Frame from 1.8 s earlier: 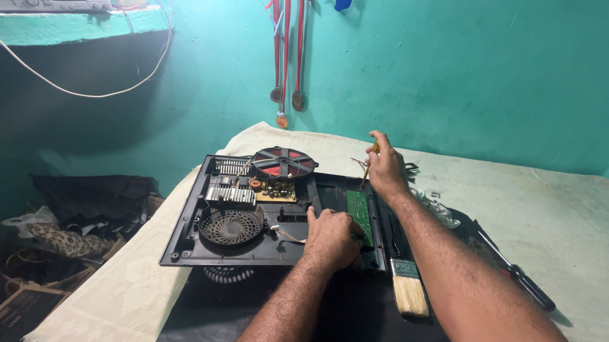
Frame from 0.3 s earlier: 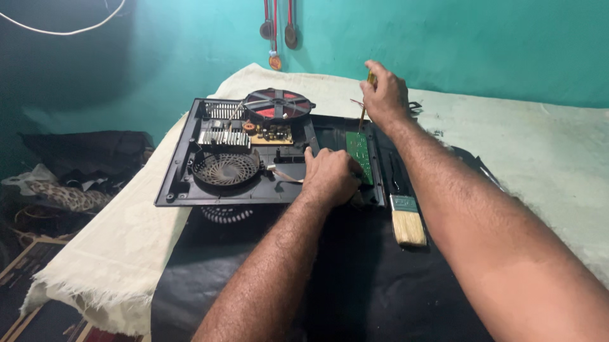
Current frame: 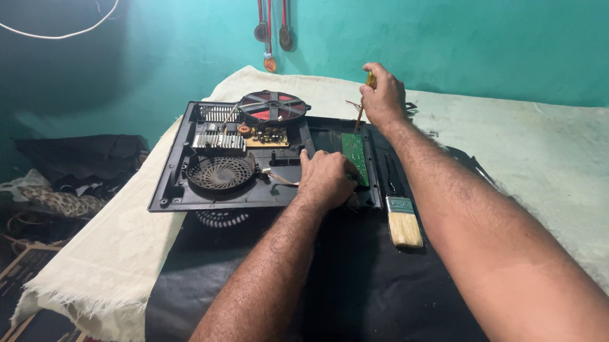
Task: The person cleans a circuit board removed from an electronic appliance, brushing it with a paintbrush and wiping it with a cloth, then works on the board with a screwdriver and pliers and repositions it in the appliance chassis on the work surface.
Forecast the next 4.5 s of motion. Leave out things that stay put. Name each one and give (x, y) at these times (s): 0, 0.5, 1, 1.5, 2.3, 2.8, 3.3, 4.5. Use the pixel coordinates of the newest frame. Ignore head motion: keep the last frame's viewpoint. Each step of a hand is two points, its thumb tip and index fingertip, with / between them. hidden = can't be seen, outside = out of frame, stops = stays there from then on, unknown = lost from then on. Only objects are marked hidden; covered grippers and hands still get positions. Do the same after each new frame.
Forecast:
left hand: (351, 186)/(357, 176) (353, 186)/(355, 178) (340, 150)/(344, 141) (339, 150)/(349, 146) stops
right hand: (361, 86)/(365, 65) (361, 89)/(363, 63) (358, 94)/(360, 70) (359, 91)/(357, 74) (351, 90)/(359, 80) (354, 89)/(357, 75) (348, 95)/(359, 77) (356, 96)/(356, 77)

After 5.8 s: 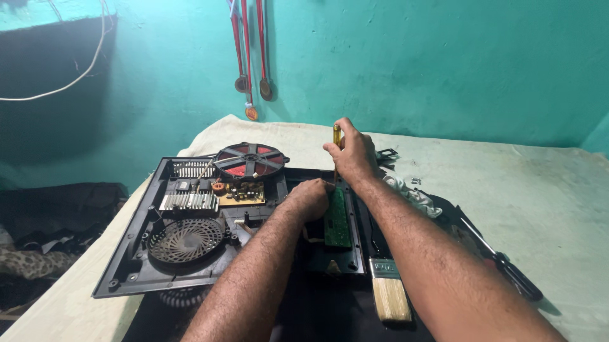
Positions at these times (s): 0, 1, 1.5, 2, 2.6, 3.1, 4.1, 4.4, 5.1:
yellow-handled screwdriver: (336, 151) (340, 152) (342, 153) (337, 152) (340, 152) (341, 152) (338, 151) (335, 181) (341, 206)
left hand: (321, 199)/(336, 193) (319, 200)/(336, 192) (322, 200)/(336, 193) (320, 200)/(335, 191) (322, 201)/(336, 194) (323, 200)/(337, 194) (322, 206)/(331, 202) (324, 213)/(329, 214) (324, 259)/(323, 255)
right hand: (324, 146)/(335, 126) (327, 144)/(342, 126) (337, 147)/(339, 127) (327, 145)/(335, 122) (335, 146)/(338, 128) (334, 144)/(342, 125) (329, 152)/(334, 120) (332, 184)/(332, 154) (335, 207)/(334, 195)

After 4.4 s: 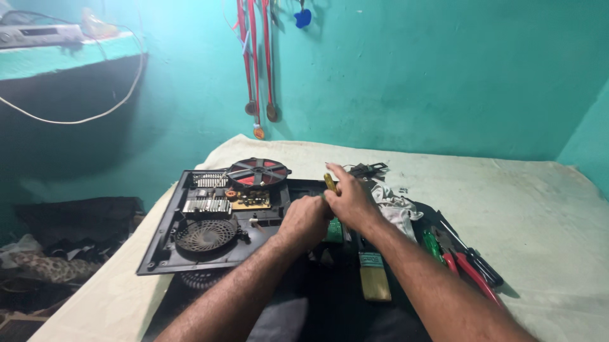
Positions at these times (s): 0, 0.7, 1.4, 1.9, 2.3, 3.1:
yellow-handled screwdriver: (334, 192) (339, 214) (341, 211) (321, 220) (313, 217) (319, 244)
round red and black induction coil: (258, 172) (258, 172) (258, 172) (258, 172) (258, 172) (263, 186)
left hand: (324, 219)/(328, 221) (324, 261)/(323, 257) (326, 274)/(325, 276) (341, 293)/(337, 291) (326, 234)/(314, 239) (227, 192)/(227, 194)
right hand: (331, 194)/(330, 168) (334, 215)/(333, 204) (338, 215)/(340, 204) (319, 223)/(320, 213) (306, 219)/(311, 208) (293, 186)/(294, 194)

